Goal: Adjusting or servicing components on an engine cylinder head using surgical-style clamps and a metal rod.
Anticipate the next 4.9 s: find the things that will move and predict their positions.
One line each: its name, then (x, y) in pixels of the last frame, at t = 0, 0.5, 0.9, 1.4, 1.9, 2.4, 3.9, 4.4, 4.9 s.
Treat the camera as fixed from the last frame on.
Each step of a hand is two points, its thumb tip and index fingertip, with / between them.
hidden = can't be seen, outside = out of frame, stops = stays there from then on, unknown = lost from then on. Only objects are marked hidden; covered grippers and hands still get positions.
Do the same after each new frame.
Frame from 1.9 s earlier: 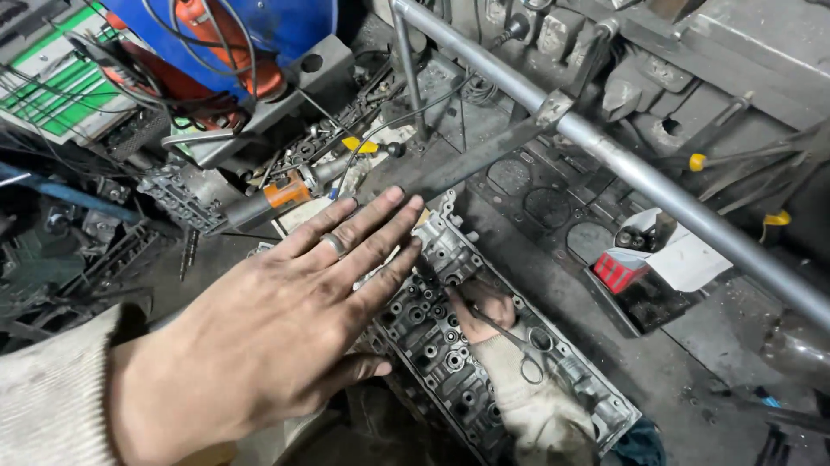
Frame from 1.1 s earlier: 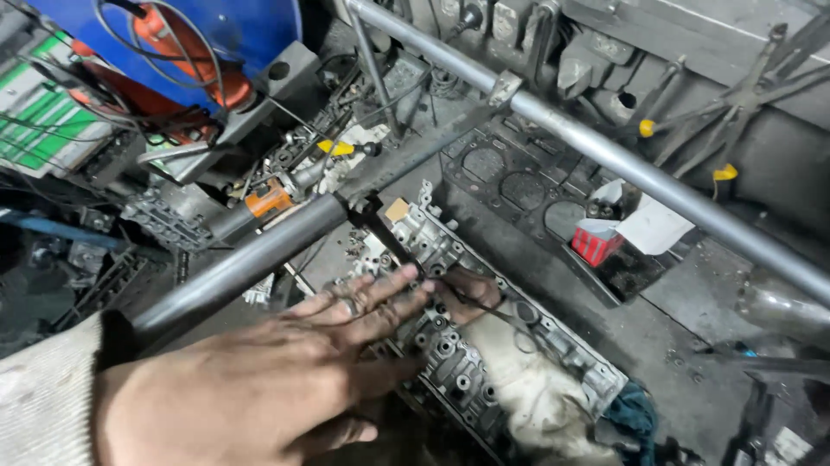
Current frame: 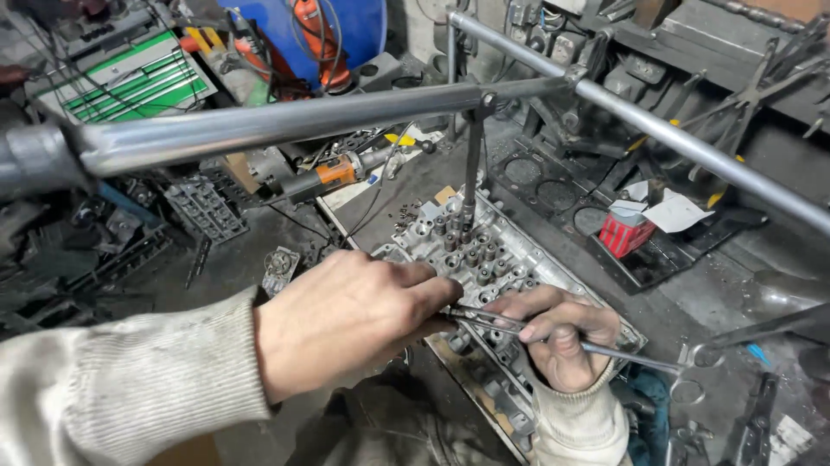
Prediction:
steel surgical clamp with ring handles: (587, 347) (405, 311) (355, 246) (353, 231) (385, 247) (425, 293) (620, 160) (595, 124) (579, 120)
long steel valve spring compressor lever: (350, 114) (350, 114) (350, 114) (350, 114) (350, 114) (350, 114) (388, 125) (415, 119) (409, 117)
left hand: (434, 324)/(430, 300) (254, 327)/(259, 292) (233, 186)/(243, 179) (292, 151)/(285, 166) (326, 166)/(340, 168) (416, 232)/(411, 228) (464, 143)/(455, 111) (460, 102)/(453, 71) (446, 96)/(442, 68)
right hand: (567, 333)/(531, 332) (388, 298)/(379, 308) (356, 228)/(346, 222) (353, 219)/(356, 208) (375, 222)/(387, 216) (419, 263)/(429, 258) (585, 153)/(612, 125) (578, 98)/(593, 83) (563, 94)/(582, 88)

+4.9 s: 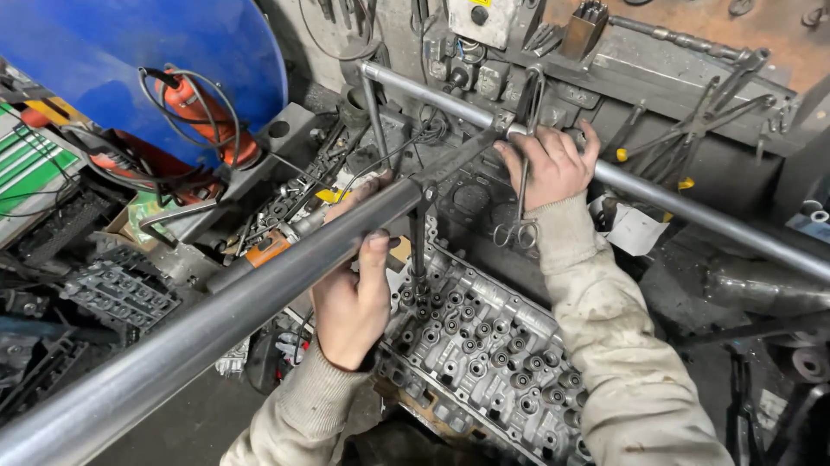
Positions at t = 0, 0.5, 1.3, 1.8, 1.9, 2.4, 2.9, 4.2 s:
steel surgical clamp with ring handles: (524, 175) (501, 224) (474, 283) (510, 297) (496, 297) (486, 283) (496, 300) (495, 297)
long steel valve spring compressor lever: (340, 239) (344, 246) (340, 264) (336, 265) (360, 265) (410, 209) (408, 211) (397, 222)
left hand: (383, 231)/(367, 185) (385, 241)/(366, 192) (405, 264)/(380, 231) outside outside (403, 330)/(424, 263) (415, 331)/(418, 264) (423, 327)/(421, 261)
right hand: (501, 149)/(519, 140) (423, 297)/(432, 270) (448, 261)/(454, 243) (464, 288)/(462, 284) (454, 292)/(454, 287) (447, 285)/(446, 274) (451, 291)/(445, 287) (455, 284)/(452, 286)

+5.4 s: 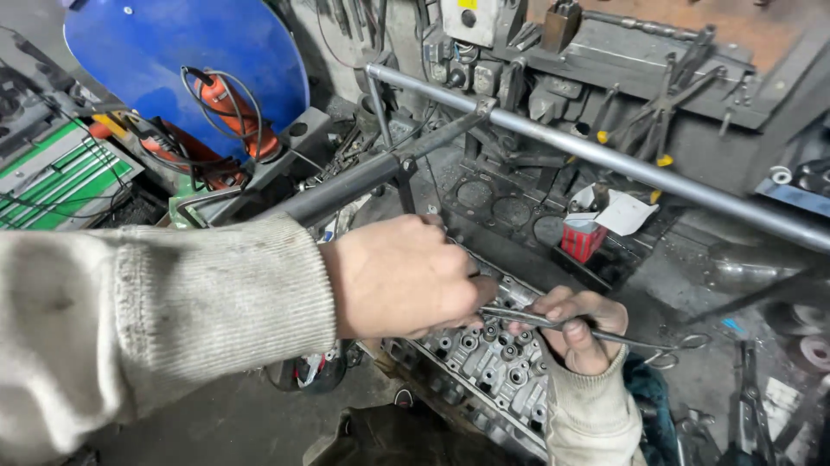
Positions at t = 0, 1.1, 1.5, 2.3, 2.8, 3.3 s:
steel surgical clamp with ring handles: (590, 333) (370, 405) (336, 337) (311, 341) (286, 281) (341, 236)
long steel valve spring compressor lever: (340, 192) (203, 256) stops
left hand: (468, 327)/(452, 297) (312, 342)/(315, 330) (352, 280)/(354, 274) (369, 271)/(367, 262) (316, 264)/(329, 270) (334, 254)/(337, 247)
right hand: (574, 326)/(551, 314) (338, 375)/(340, 362) (329, 331)/(337, 320) (307, 331)/(314, 325) (282, 303)/(287, 279) (282, 339)/(298, 325)

